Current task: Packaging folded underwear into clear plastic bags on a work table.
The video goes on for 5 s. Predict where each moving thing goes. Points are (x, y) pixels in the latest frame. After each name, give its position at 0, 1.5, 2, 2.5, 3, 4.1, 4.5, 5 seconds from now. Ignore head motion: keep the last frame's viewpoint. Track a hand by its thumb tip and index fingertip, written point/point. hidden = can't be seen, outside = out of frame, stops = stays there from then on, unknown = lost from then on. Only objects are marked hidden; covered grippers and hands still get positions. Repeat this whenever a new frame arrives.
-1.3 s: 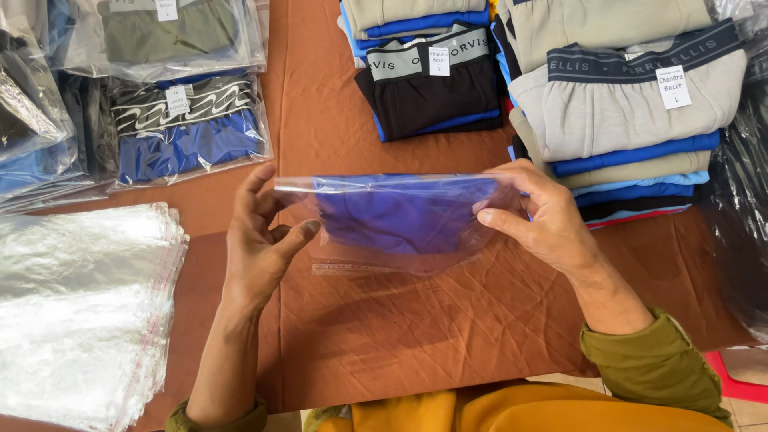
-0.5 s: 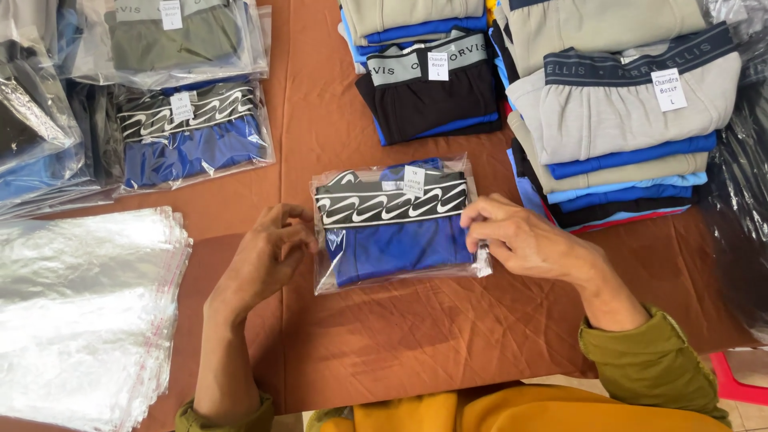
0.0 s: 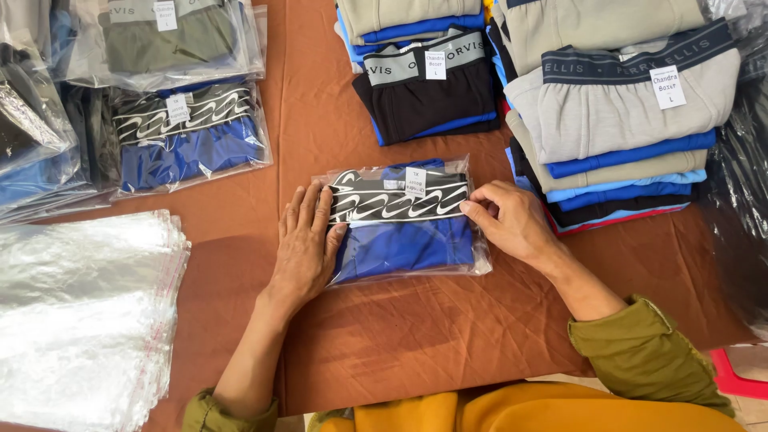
left hand: (343, 226)/(329, 191) (401, 264)/(380, 207) (402, 265)/(380, 207) (399, 265)/(375, 200) (402, 265)/(382, 208) (378, 241)/(350, 192) stops
right hand: (465, 206)/(469, 202) (421, 250)/(413, 202) (421, 249)/(413, 202) (414, 242)/(408, 196) (403, 252)/(393, 207) (423, 243)/(420, 193) (430, 243)/(434, 186) (431, 247)/(434, 188)

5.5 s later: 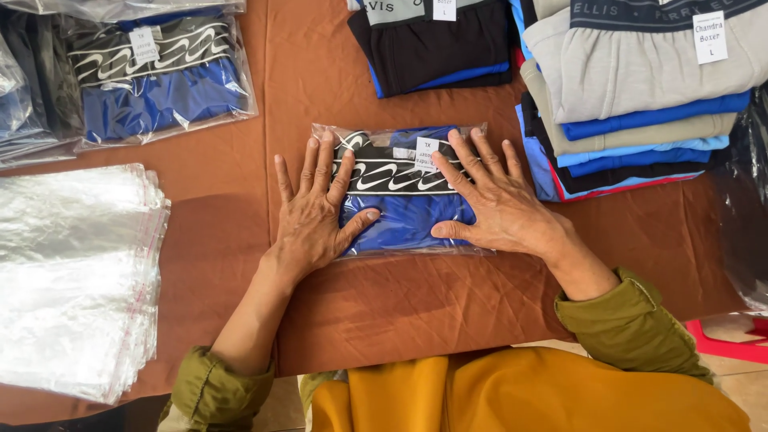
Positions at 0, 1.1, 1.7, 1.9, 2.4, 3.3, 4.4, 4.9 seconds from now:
bagged blue boxers with swoosh waistband: (402, 191) (403, 196) (404, 199) (405, 196) (403, 193) (330, 157) (147, 72) (148, 83)
left hand: (380, 215)/(352, 150) (331, 183)/(299, 161) (332, 185)/(326, 176) (332, 184)/(325, 173) (326, 185)/(295, 161) (272, 153)/(255, 137) (128, 67)/(89, 60) (186, 131)/(132, 101)
right hand: (434, 236)/(433, 158) (471, 168)/(496, 142) (477, 167)/(487, 158) (478, 161)/(484, 152) (470, 175)/(487, 131) (473, 165)/(477, 129) (471, 162)/(464, 135) (472, 163)/(463, 137)

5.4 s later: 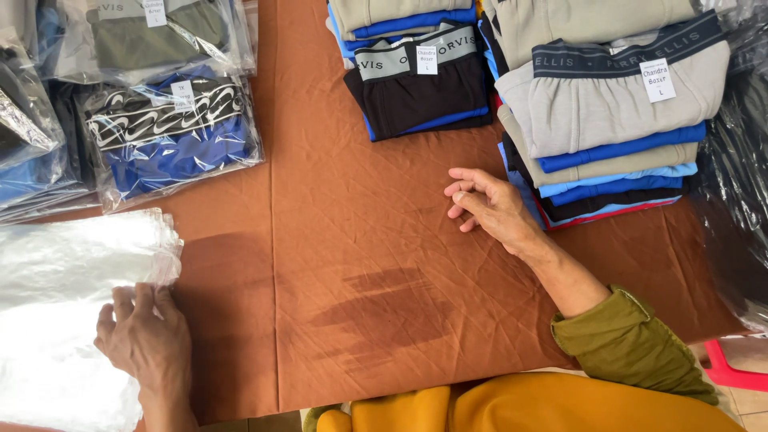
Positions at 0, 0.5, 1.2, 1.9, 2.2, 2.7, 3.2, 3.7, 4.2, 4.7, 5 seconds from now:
clear plastic bag: (82, 314) (202, 294) (379, 231) (340, 200) (343, 199) (339, 203) (328, 207) (340, 227) (332, 225) (336, 233) (328, 230)
black Orvis boxers with grey waistband: (420, 80) (420, 80) (420, 80) (420, 80) (424, 77) (436, 115) (481, 238) stops
left hand: (157, 291)/(150, 287) (308, 274)/(314, 259) (433, 285)/(426, 262) (365, 227)/(337, 197) (366, 227)/(338, 196) (364, 226)/(336, 195) (355, 228)/(327, 197) (351, 231)/(328, 211) (239, 191)/(243, 182) (240, 167)/(211, 129) (233, 172)/(203, 125)
right hand: (457, 195)/(450, 173) (457, 195)/(449, 175) (448, 209)/(443, 196) (454, 112)/(452, 118) (455, 91)/(454, 112) (457, 137)/(464, 148) (528, 259)/(538, 273) (391, 263)/(379, 222) (385, 269)/(371, 225) stops

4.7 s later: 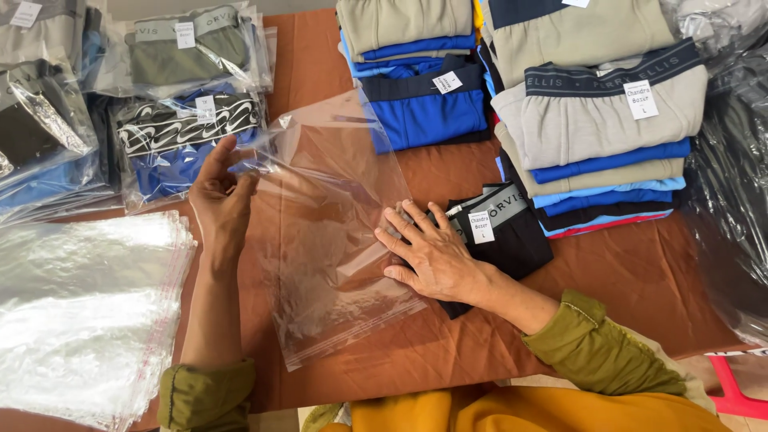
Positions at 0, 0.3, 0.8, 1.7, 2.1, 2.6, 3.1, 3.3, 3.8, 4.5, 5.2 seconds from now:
clear plastic bag: (338, 228) (331, 225) (341, 212) (316, 186) (316, 186) (316, 186) (316, 186) (316, 186) (316, 186) (316, 186) (313, 195)
black Orvis boxers with grey waistband: (482, 247) (482, 247) (482, 247) (472, 254) (406, 245) (398, 243) (399, 243) (401, 236) (408, 230) (397, 230) (439, 196)
left hand: (253, 173)/(230, 137) (247, 177)/(223, 134) (271, 181)/(245, 159) (429, 260)/(408, 261) (359, 231)/(347, 230) (346, 223)/(336, 231) (348, 221)/(337, 232) (352, 223)/(341, 233) (359, 223)/(349, 232) (394, 238)/(382, 248) (386, 234)/(348, 201)
right hand: (386, 273)/(376, 233) (385, 273)/(377, 233) (408, 233)/(397, 211) (450, 240)/(438, 224) (452, 200)/(467, 178) (436, 228)/(449, 204) (440, 229)/(438, 177) (437, 220)/(440, 168) (441, 206)/(440, 182) (404, 256)/(405, 215) (463, 199)/(456, 174)

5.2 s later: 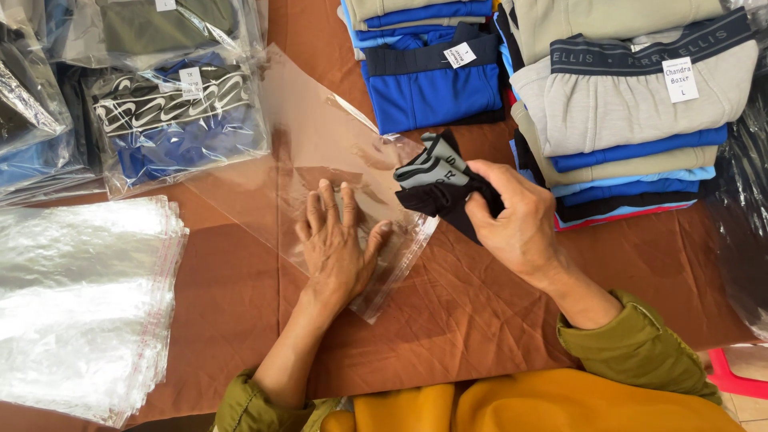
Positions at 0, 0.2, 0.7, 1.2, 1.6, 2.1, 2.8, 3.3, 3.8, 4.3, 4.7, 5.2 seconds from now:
clear plastic bag: (310, 188) (313, 185) (315, 188) (311, 185) (322, 183) (322, 177) (314, 169) (345, 172) (337, 159) (358, 147) (367, 172) (346, 199)
black Orvis boxers with grey waistband: (446, 186) (456, 182) (437, 208) (430, 214) (414, 232) (399, 223) (364, 214) (392, 218) (351, 187) (380, 167) (365, 146) (324, 150)
left hand: (388, 224)/(347, 187) (401, 233)/(372, 197) (406, 251)/(382, 235) (380, 228)/(383, 229) (367, 212)/(369, 204) (382, 221)/(378, 212) (393, 229)/(389, 219) (415, 256)/(416, 247) (412, 253)/(412, 243) (391, 261)/(309, 212) (392, 298)/(352, 219) (388, 321)/(352, 246)
right hand: (473, 190)/(466, 163) (488, 186)/(480, 160) (469, 207)/(455, 179) (460, 211)/(446, 182) (445, 230)/(424, 208) (422, 230)/(409, 207) (386, 241)/(380, 203) (415, 250)/(410, 224) (378, 180)/(373, 155) (407, 171)/(409, 144) (391, 173)/(392, 133) (332, 179)/(334, 128)

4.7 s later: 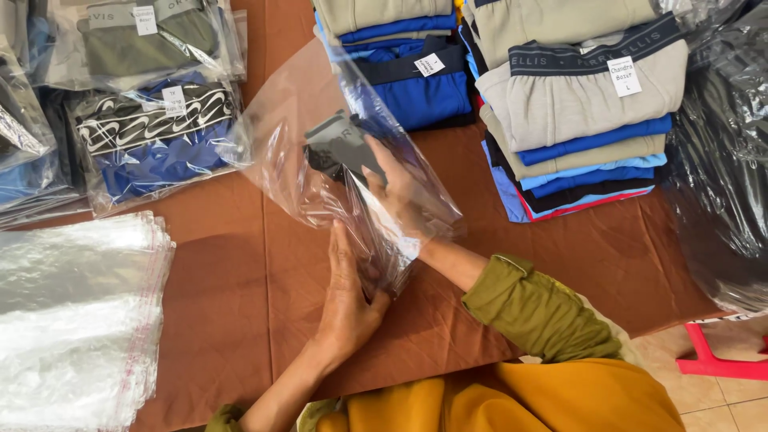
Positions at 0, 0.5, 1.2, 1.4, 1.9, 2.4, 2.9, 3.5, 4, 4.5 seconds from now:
clear plastic bag: (342, 166) (325, 193) (325, 216) (329, 217) (302, 196) (313, 204) (318, 204) (352, 261) (355, 266) (348, 283)
black Orvis boxers with grey waistband: (343, 150) (304, 156) (318, 184) (319, 181) (293, 166) (294, 170) (297, 171) (337, 222) (345, 230) (346, 243)
left hand: (378, 294)/(335, 219) (375, 317)/(336, 245) (324, 283)/(246, 239) (305, 226)/(212, 199) (375, 277)/(314, 202) (344, 251)/(288, 194) (347, 250)/(302, 198) (308, 233)/(257, 192) (280, 226)/(235, 194) (258, 222)/(208, 205)
right hand: (369, 174)/(368, 137) (314, 184)/(312, 135) (326, 250)/(300, 209) (313, 241)/(301, 197) (281, 210)/(260, 171) (344, 250)/(327, 208) (412, 173)/(411, 167) (449, 268)/(456, 272) (427, 232)/(431, 236) (414, 231)/(415, 237)

